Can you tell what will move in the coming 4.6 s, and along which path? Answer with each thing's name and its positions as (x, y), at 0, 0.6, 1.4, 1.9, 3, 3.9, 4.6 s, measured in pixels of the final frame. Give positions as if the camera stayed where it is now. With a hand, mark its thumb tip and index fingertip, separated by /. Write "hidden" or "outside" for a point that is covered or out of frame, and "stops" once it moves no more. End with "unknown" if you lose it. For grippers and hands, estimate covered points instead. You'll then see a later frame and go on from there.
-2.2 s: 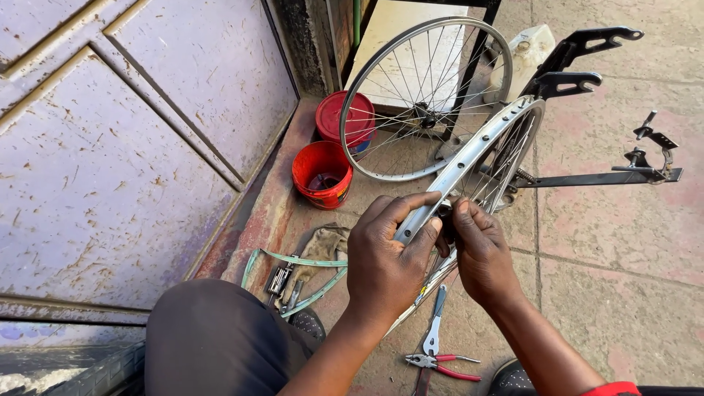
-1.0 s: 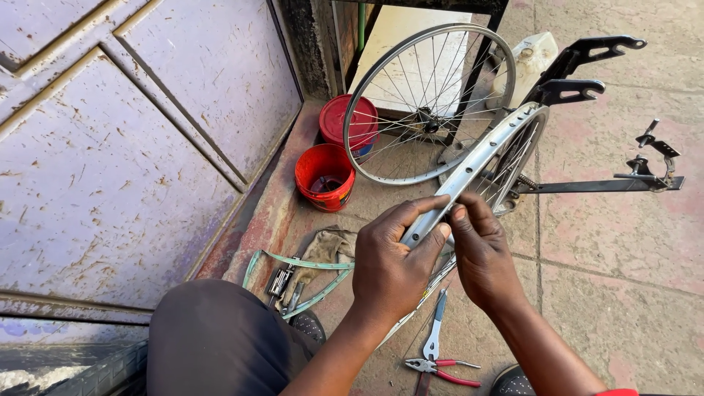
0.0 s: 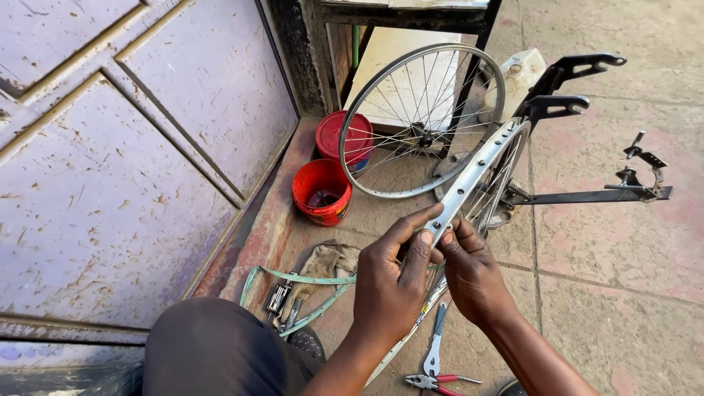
silver bicycle wheel with loose spokes: (460, 204) (460, 219) (463, 214) (466, 215) stops
left hand: (427, 240)/(441, 208) (427, 228)/(428, 220) (432, 237)/(432, 219) (442, 244)/(439, 215) (433, 251)/(436, 214) (438, 259)/(441, 210) (433, 251)/(431, 224)

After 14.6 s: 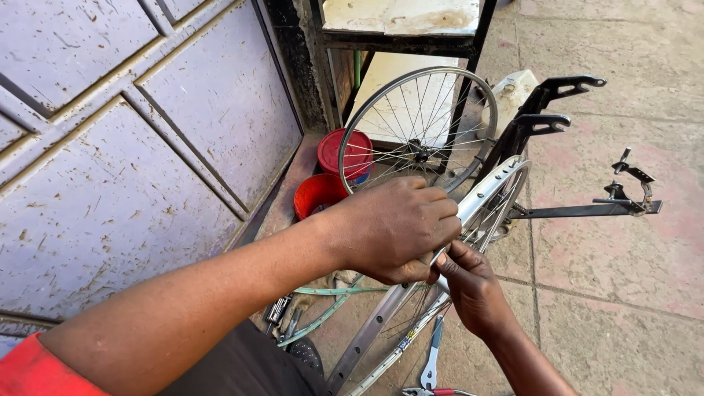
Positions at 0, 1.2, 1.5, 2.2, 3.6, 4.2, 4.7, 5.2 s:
silver bicycle wheel with loose spokes: (463, 228) (460, 229) (460, 229) (460, 228) (457, 229) (459, 224) (457, 226) (428, 241)
left hand: (436, 275)/(437, 234) (437, 272)/(434, 236) (435, 273)/(431, 238) (431, 272)/(432, 241) (433, 272)/(433, 240) (435, 271)/(433, 239) (430, 260)/(433, 239) (390, 281)/(391, 275)
right hand: (439, 259)/(427, 254) (437, 260)/(423, 248) (437, 262)/(423, 251) (436, 262)/(422, 249) (435, 263)/(423, 250) (442, 260)/(427, 246) (440, 261)/(427, 248) (436, 245)/(427, 244)

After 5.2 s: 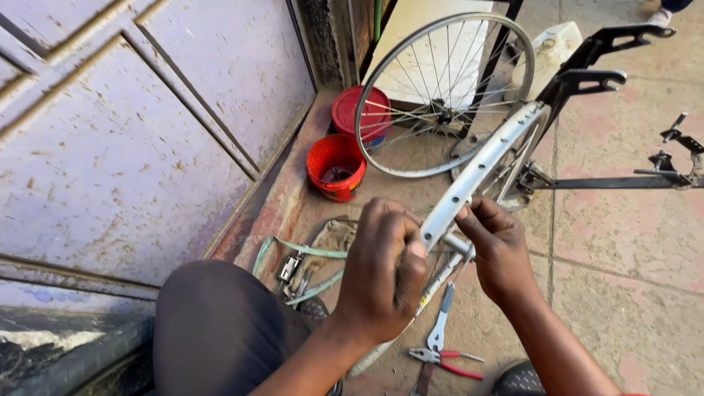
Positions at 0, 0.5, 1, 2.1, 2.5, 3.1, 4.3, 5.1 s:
silver bicycle wheel with loose spokes: (456, 209) (441, 185) (429, 186) (397, 196) (392, 185) (390, 194) (419, 167) (403, 181)
small round metal spoke wrench: (465, 206) (445, 195) (467, 177) (421, 205) (409, 202) (434, 270) (431, 177) (426, 177)
left hand: (417, 249)/(418, 243) (390, 226)/(389, 227) (390, 220)/(382, 218) (384, 213)/(372, 210) (398, 218)/(389, 202) (393, 209)/(363, 180) (402, 205)/(400, 193) (399, 197)/(392, 191)
right hand: (461, 214)/(451, 213) (436, 200)/(429, 199) (460, 189)/(457, 190) (419, 220)/(402, 222) (408, 213)/(397, 217) (429, 276)/(434, 288) (423, 195)/(436, 168) (425, 192)/(431, 166)

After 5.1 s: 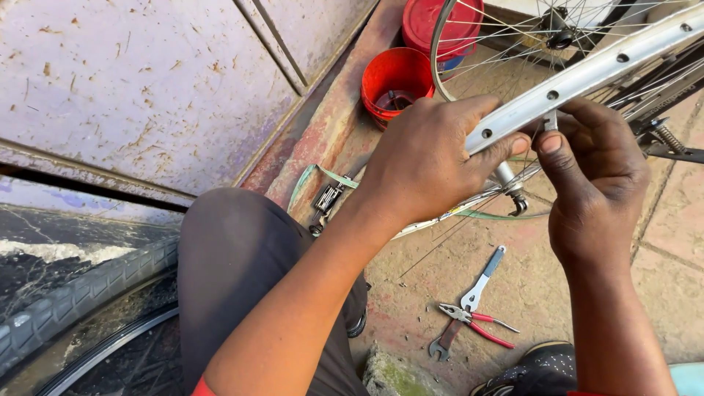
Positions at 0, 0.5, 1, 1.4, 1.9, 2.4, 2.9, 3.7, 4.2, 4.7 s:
silver bicycle wheel with loose spokes: (528, 121) (542, 113) (573, 108) (571, 108) (566, 107) (562, 111) (563, 118) (561, 129) (574, 149) (551, 129)
small round metal spoke wrench: (550, 122) (553, 129) (556, 136) hidden hidden hidden hidden hidden hidden hidden
left hand: (518, 144)/(503, 134) (540, 144)/(570, 58) (539, 147)/(552, 118) (558, 146)/(561, 110) (562, 155)/(562, 115) (560, 162)/(547, 98) (557, 162)/(536, 108) (560, 181)/(542, 129) (568, 219)/(552, 154) (539, 196)/(531, 159)
right hand: (543, 142)/(561, 107) (529, 150)/(539, 114) (576, 136)/(533, 132) (552, 148)/(554, 108) (557, 147)/(554, 109) (580, 130)/(550, 119) (545, 155)/(540, 121) (542, 180)/(535, 147) (565, 170)/(551, 164) (519, 212)/(547, 145)

